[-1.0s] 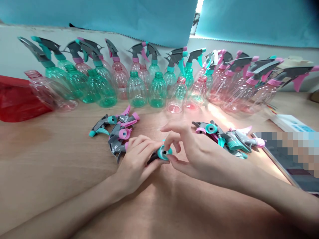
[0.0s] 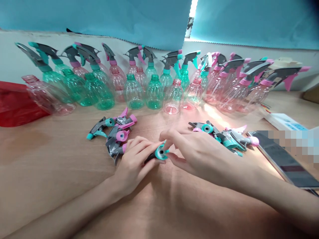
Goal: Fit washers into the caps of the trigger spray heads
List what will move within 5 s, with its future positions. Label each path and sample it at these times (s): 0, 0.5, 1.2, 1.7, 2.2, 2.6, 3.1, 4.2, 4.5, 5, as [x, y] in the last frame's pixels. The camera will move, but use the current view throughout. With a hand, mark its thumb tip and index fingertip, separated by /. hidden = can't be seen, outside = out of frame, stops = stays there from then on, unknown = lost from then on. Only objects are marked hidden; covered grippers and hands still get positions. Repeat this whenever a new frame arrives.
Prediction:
teal and grey trigger spray head: [158, 153] [158, 156] [157, 156] [174, 146] [237, 129] [240, 149] stops
pink and grey trigger spray head: [118, 134] [118, 134] [118, 134] [118, 134] [118, 134] [118, 134] [118, 134] [118, 134] [118, 134] [124, 147]
left hand: [160, 156]/[165, 147] [161, 158]/[165, 150] [161, 157]/[163, 157] [177, 150]/[180, 137] [234, 127]/[232, 121] [232, 150]/[226, 138] [219, 146]/[217, 127] [105, 130]/[107, 124] [111, 129]/[116, 121] [124, 150]/[136, 143]
right hand: [174, 151]/[166, 150] [175, 153]/[166, 153] [171, 151]/[166, 154] [215, 123]/[214, 113] [255, 101]/[242, 90] [241, 117]/[228, 106] [216, 130]/[210, 125] [141, 154]/[142, 128] [120, 153]/[120, 128] [137, 154]/[139, 140]

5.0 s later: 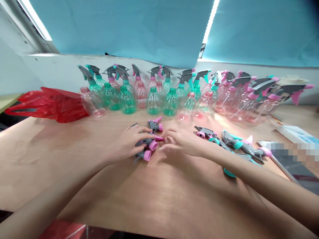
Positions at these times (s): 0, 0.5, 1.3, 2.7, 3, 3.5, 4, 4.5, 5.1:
pink and grey trigger spray head: [148, 142] [150, 139] [186, 149] [192, 154] [190, 153] stops
left hand: [149, 144]/[157, 140] [153, 143]/[158, 140] [190, 151]/[193, 147] [194, 156]/[189, 154] [190, 153]/[189, 151] [189, 153]/[188, 151] [189, 153]/[187, 154] [190, 154]/[189, 151] [192, 154]/[191, 150]

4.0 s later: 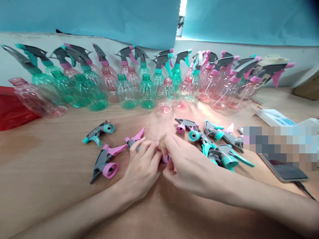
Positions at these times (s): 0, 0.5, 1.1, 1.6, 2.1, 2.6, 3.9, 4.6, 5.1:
left hand: [163, 157]/[163, 157] [164, 158]/[164, 152] [165, 158]/[166, 153] [166, 159]/[166, 154] [166, 159]/[166, 154] [167, 160]/[167, 153] [166, 160]/[166, 156] [169, 162]/[167, 155] [164, 157]/[165, 152]
right hand: [175, 160]/[169, 159] [173, 153]/[169, 148] [177, 156]/[168, 147] [176, 155]/[170, 159] [176, 154]/[173, 159] [174, 155]/[168, 144] [178, 159]/[157, 136] [172, 158]/[162, 143] [171, 156]/[164, 153]

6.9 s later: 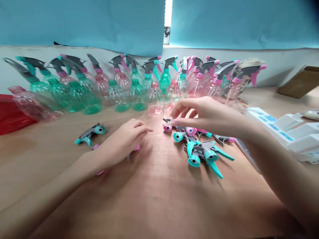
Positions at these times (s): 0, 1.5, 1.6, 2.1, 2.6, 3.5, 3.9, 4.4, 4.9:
pink and grey trigger spray head: [134, 147] [145, 150] [145, 150] [145, 149] [144, 149] [143, 150] [145, 151] [147, 151] [141, 147]
left hand: [144, 133]/[155, 132] [149, 155]/[155, 143] [149, 155]/[155, 144] [148, 154]/[152, 151] [148, 153]/[153, 146] [148, 153]/[151, 146] [147, 155]/[150, 149] [151, 156]/[153, 148] [147, 151]/[149, 142]
right hand: [172, 125]/[173, 123] [152, 154]/[160, 144] [151, 154]/[160, 144] [151, 157]/[157, 147] [153, 156]/[155, 148] [146, 155]/[158, 149] [152, 161]/[155, 151] [155, 153]/[160, 150] [151, 150]/[150, 160]

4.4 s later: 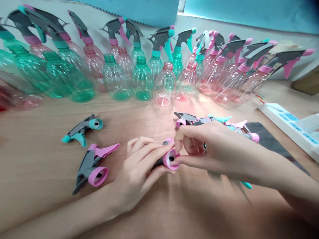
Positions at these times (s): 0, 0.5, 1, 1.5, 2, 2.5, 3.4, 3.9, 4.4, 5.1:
pink and grey trigger spray head: [167, 159] [158, 153] [163, 155] [164, 159] [167, 161] [166, 162] [165, 158] [165, 158] [165, 159] [168, 162]
left hand: [172, 165]/[173, 152] [165, 157]/[167, 144] [167, 160]/[170, 151] [167, 163]/[170, 155] [167, 165]/[173, 157] [172, 167]/[174, 158] [170, 165]/[172, 151] [170, 165]/[173, 156] [169, 165]/[172, 158] [172, 168]/[173, 156]
right hand: [177, 161]/[183, 156] [172, 157]/[171, 170] [176, 155]/[173, 168] [174, 163]/[177, 165] [174, 161]/[171, 168] [189, 154]/[193, 161] [179, 157]/[175, 160] [182, 159]/[177, 161] [183, 165]/[174, 163] [183, 165]/[188, 167]

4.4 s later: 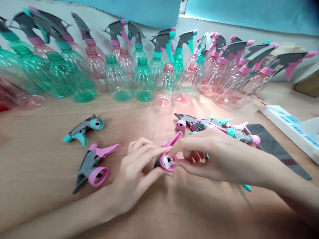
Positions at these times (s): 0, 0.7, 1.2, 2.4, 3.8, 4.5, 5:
pink and grey trigger spray head: [165, 160] [167, 163] [167, 159] [232, 131] [227, 153] hidden hidden
pink and grey trigger spray head: [91, 169] [91, 169] [91, 169] [91, 169] [83, 183] [170, 160] [176, 153]
left hand: [168, 166]/[172, 159] [172, 169]/[173, 158] [166, 161]/[171, 151] [226, 137]/[233, 134] [99, 181]/[106, 171] [179, 166]/[180, 152] [179, 155]/[179, 146]
right hand: [182, 167]/[174, 165] [183, 167]/[187, 168] [177, 159]/[185, 162] [301, 116]/[277, 113] [162, 176]/[158, 180] [184, 161]/[190, 156] [183, 158]/[189, 151]

